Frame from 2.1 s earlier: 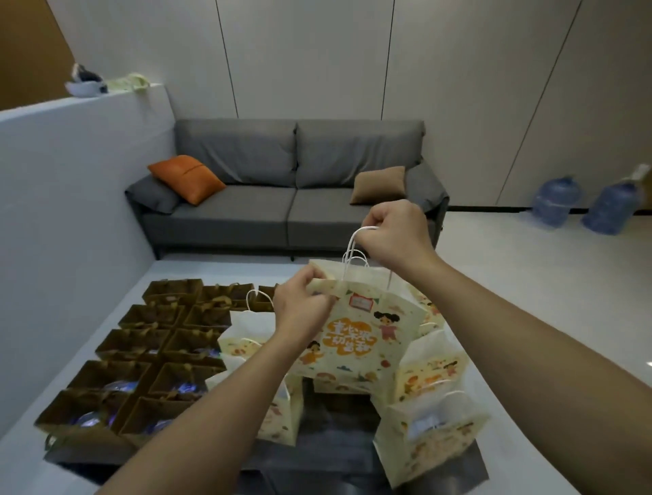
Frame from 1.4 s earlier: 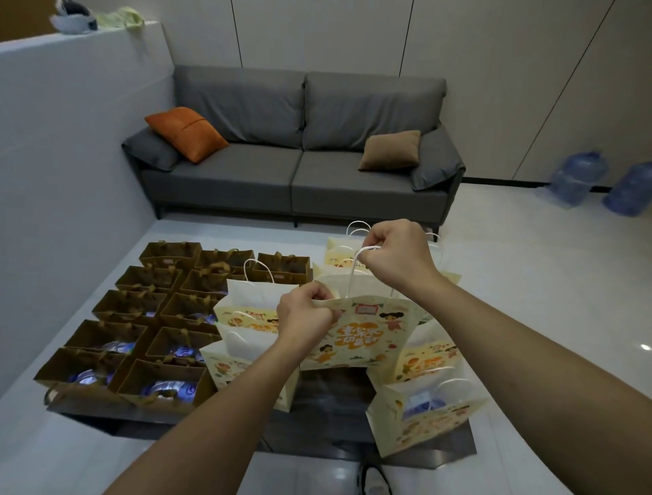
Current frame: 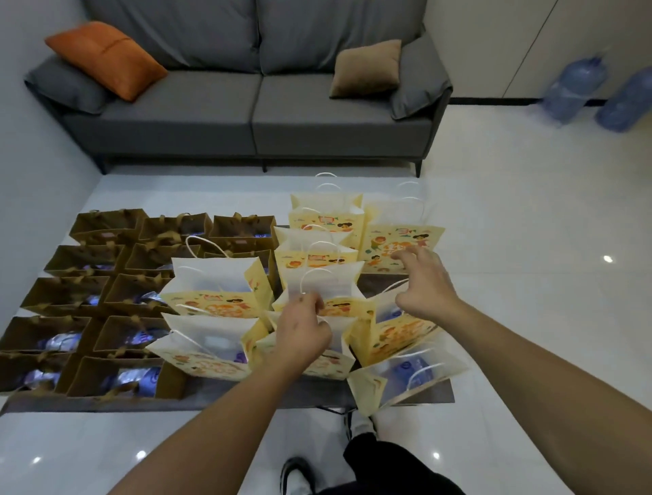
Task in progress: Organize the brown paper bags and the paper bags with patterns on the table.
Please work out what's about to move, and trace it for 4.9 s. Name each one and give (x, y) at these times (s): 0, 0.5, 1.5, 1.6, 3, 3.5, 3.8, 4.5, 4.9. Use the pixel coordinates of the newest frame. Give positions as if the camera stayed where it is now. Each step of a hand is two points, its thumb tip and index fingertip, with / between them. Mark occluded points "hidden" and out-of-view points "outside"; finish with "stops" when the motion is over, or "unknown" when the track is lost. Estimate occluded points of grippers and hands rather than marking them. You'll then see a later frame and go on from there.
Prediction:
yellow patterned paper bag: (314, 352) (336, 358) stops
yellow patterned paper bag: (392, 325) (415, 317) (455, 303) (446, 309) (407, 318) stops
yellow patterned paper bag: (399, 237) (399, 237) (399, 237) (399, 237) (399, 237) (407, 224) (406, 225) (400, 218) (401, 215)
left hand: (322, 322)/(324, 307) (382, 295)/(380, 279) (443, 266)/(440, 242) (435, 287)/(431, 254) (403, 231)/(394, 216) (394, 222)/(388, 207) (393, 219)/(386, 200) (382, 208)/(384, 206) (424, 243)/(414, 252)
right hand: (400, 298)/(394, 256) (436, 279)/(427, 275) (492, 229)/(482, 228) (488, 251)/(475, 250) (427, 215)/(437, 186) (415, 197)/(411, 203) (415, 193)/(411, 201) (418, 170)/(417, 194) (433, 233)/(441, 222)

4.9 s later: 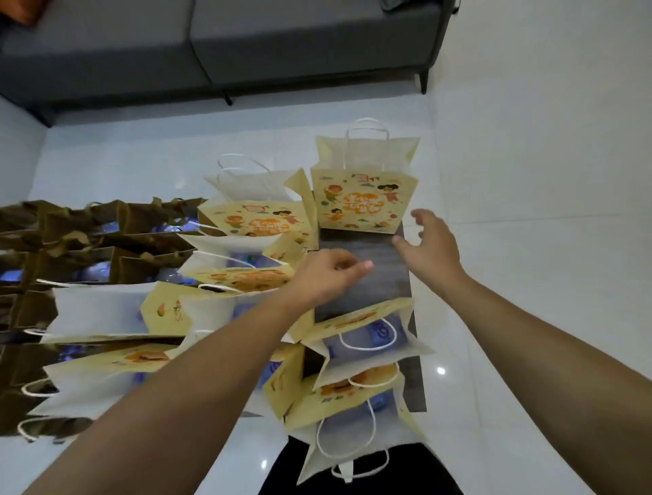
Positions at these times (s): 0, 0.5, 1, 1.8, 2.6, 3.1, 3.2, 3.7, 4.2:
yellow patterned paper bag: (363, 337) (371, 341) (376, 314) (379, 252) (373, 268) (367, 268) (368, 270) (355, 257) (355, 257)
yellow patterned paper bag: (362, 191) (362, 191) (362, 191) (357, 182) (364, 202) stops
yellow patterned paper bag: (354, 421) (354, 421) (354, 421) (354, 421) (354, 421) (354, 421) (354, 421) (355, 405) (376, 411)
left hand: (372, 262)/(364, 266) (389, 370)/(379, 383) (418, 316)/(402, 315) (391, 238)/(384, 236) (379, 228)/(381, 223) (367, 242)/(367, 228) (360, 252)/(364, 224) (344, 380)/(342, 333) (380, 468)/(372, 402)
right hand: (394, 236)/(411, 213) (390, 325)/(403, 305) (451, 290)/(448, 303) (371, 175)/(408, 118) (359, 156)/(359, 162) (405, 201)/(412, 183) (422, 242)/(423, 234) (384, 424)/(399, 384) (433, 388)/(431, 404)

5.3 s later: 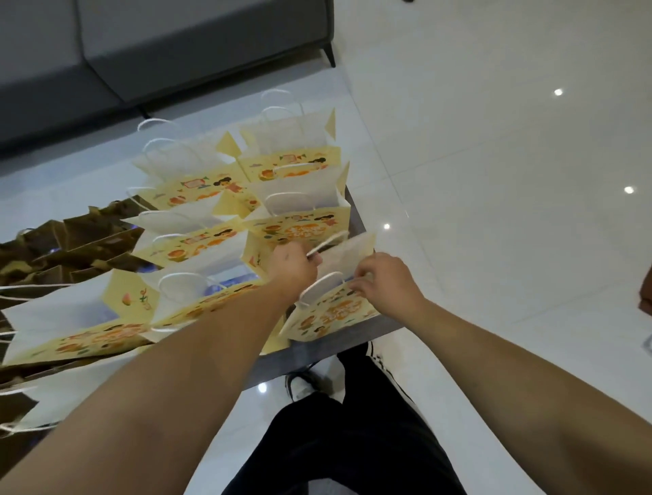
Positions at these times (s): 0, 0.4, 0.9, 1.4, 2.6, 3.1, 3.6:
yellow patterned paper bag: (301, 211) (301, 211) (301, 211) (319, 216) (317, 219) (315, 215) (311, 216)
yellow patterned paper bag: (331, 294) (329, 254) (319, 237) (319, 237) (326, 251) (318, 240) (320, 240)
left hand: (313, 252)/(313, 259) (307, 225)/(318, 220) (270, 192)/(252, 155) (279, 202)/(280, 203) (296, 186)/(295, 195) (281, 186)/(289, 181) (275, 187)/(279, 176)
right hand: (349, 283)/(357, 283) (355, 254)/(362, 261) (341, 168)/(355, 169) (339, 168)/(342, 176) (365, 227)/(364, 245) (345, 215)/(343, 224) (334, 176)/(332, 185)

